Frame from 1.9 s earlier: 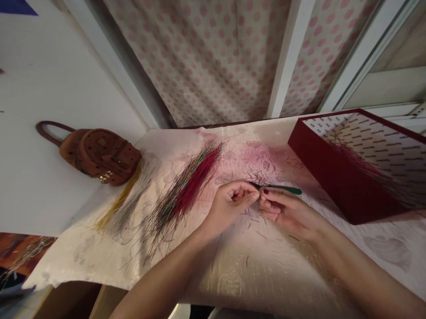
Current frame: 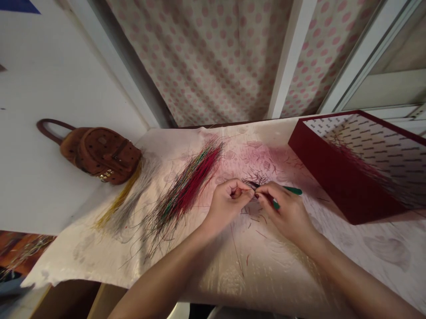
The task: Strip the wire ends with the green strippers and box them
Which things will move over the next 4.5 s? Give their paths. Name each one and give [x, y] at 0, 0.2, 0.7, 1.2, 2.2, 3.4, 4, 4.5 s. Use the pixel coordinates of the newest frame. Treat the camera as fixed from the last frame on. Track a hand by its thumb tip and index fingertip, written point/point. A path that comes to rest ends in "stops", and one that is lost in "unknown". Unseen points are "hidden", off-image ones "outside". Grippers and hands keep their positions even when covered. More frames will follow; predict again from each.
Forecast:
thin wire: [235, 230] [233, 233] [236, 231] [237, 233] [235, 230] [235, 233] [247, 203] [260, 197]
left hand: [255, 192]/[251, 196] [257, 191]/[252, 195] [257, 190]/[251, 194] [258, 192]/[255, 196] [257, 189]/[251, 195] [259, 193]/[256, 199] [257, 188]/[260, 202] [260, 190]/[262, 204]
right hand: [260, 195]/[257, 198] [259, 194]/[259, 203] [256, 197]/[258, 195] [261, 190]/[267, 200] [261, 192]/[262, 200] [264, 190]/[270, 198] [274, 180]/[270, 185] [267, 188]/[264, 194]

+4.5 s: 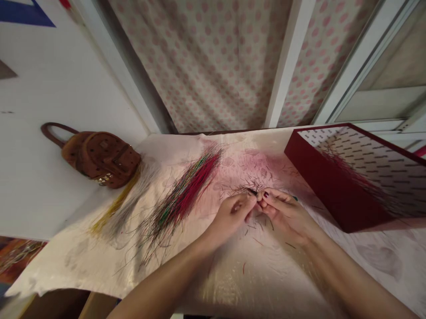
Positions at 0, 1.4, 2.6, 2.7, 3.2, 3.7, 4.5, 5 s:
thin wire: [256, 204] [407, 151] hidden hidden hidden hidden hidden hidden
thin red wire: hidden hidden hidden hidden hidden hidden [209, 177] [251, 203]
left hand: [257, 197]/[259, 211] [215, 171]/[215, 172] [210, 184]/[210, 185] [209, 182]/[209, 183] [206, 182]/[210, 182] [211, 182]/[210, 184] [208, 178]/[208, 182] [253, 205]/[249, 209]
right hand: [263, 195]/[260, 201] [406, 159]/[389, 167] [284, 187]/[277, 189] [284, 187]/[277, 190] [279, 190]/[274, 193] [278, 191]/[273, 193] [276, 192]/[271, 195] [266, 185]/[263, 191]

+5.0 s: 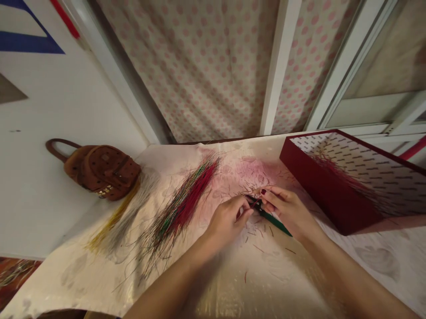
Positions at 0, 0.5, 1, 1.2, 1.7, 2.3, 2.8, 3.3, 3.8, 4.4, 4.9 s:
green-handled wire strippers: [262, 209] [262, 209] [262, 209] [262, 209] [262, 209] [262, 207] [245, 193] [261, 201] [259, 200] [255, 199] [249, 196]
thin red wire: [249, 208] [252, 204] [255, 203] [254, 203] [246, 196] [225, 204] [237, 200] [257, 209] [254, 207] [245, 203] [240, 202]
left hand: [251, 210]/[247, 214] [258, 206]/[256, 207] [256, 205]/[260, 216] [259, 205]/[256, 207] [249, 199]/[250, 206] [229, 191]/[227, 201] [241, 197]/[240, 205] [256, 210]/[255, 219] [253, 208]/[250, 216] [248, 202]/[245, 211] [241, 196]/[240, 206]
right hand: [261, 190]/[260, 196] [255, 199]/[257, 212] [261, 194]/[265, 208] [255, 198]/[255, 207] [254, 199]/[254, 213] [274, 206]/[275, 204] [256, 197]/[262, 202] [265, 185]/[273, 201] [265, 188]/[272, 203] [262, 189]/[258, 194] [249, 202]/[244, 203]

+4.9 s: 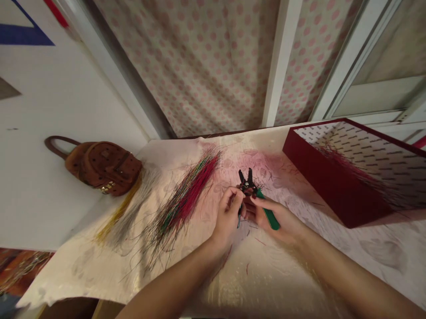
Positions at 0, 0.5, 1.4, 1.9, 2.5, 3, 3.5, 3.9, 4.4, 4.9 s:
green-handled wire strippers: [249, 192] [259, 187] [243, 203] [243, 204] [244, 205] [250, 200] [255, 204] [258, 202] [279, 180] [278, 178]
thin red wire: [241, 198] [226, 193] [225, 188] [226, 190] [227, 191] [227, 192] [232, 196] [226, 202] [225, 212] [247, 236]
left hand: [242, 191]/[241, 202] [228, 182]/[226, 191] [230, 184]/[229, 194] [232, 187]/[230, 195] [232, 188]/[230, 196] [234, 188]/[234, 197] [238, 194]/[247, 203] [229, 180]/[228, 197] [221, 176]/[221, 193] [241, 189]/[238, 203]
right hand: [250, 198]/[245, 198] [258, 193]/[251, 188] [244, 213]/[239, 207] [244, 213]/[243, 214] [244, 214]/[250, 220] [252, 208]/[243, 201] [255, 210]/[246, 199] [256, 210]/[246, 203] [276, 183]/[271, 178] [272, 178]/[269, 175]

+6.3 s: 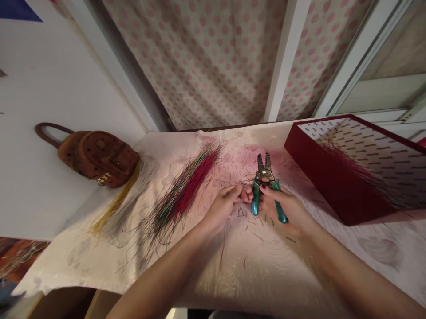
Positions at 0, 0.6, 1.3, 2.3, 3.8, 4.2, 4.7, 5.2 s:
green-handled wire strippers: [266, 180] [276, 175] [250, 194] [248, 197] [255, 198] [254, 199] [254, 195] [255, 191]
thin red wire: [226, 233] [236, 191] [226, 184] [227, 186] [231, 188] [228, 196] [223, 211] [230, 219]
left hand: [244, 183]/[245, 200] [241, 183]/[244, 194] [233, 180]/[237, 185] [235, 181]/[230, 199] [230, 178]/[234, 188] [232, 176]/[231, 192] [218, 168]/[217, 186] [234, 178]/[232, 192]
right hand: [260, 186]/[254, 182] [270, 178]/[265, 176] [248, 202]/[246, 203] [245, 206]/[247, 209] [254, 205]/[245, 198] [254, 206]/[244, 200] unknown

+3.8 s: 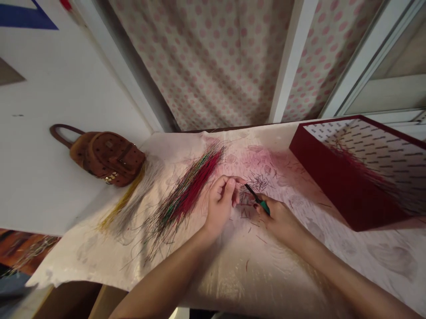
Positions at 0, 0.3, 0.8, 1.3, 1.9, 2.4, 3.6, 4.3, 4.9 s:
thin red wire: [234, 190] [232, 197] [226, 212] [233, 220] [249, 198] [258, 198] [250, 191] [253, 193] [253, 194]
left hand: [234, 179]/[238, 189] [235, 177]/[235, 194] [222, 169]/[221, 187] [238, 180]/[236, 193] [252, 192]/[250, 203] [261, 200]/[262, 210] [249, 186]/[253, 195] [253, 194]/[254, 202] [255, 191]/[254, 202]

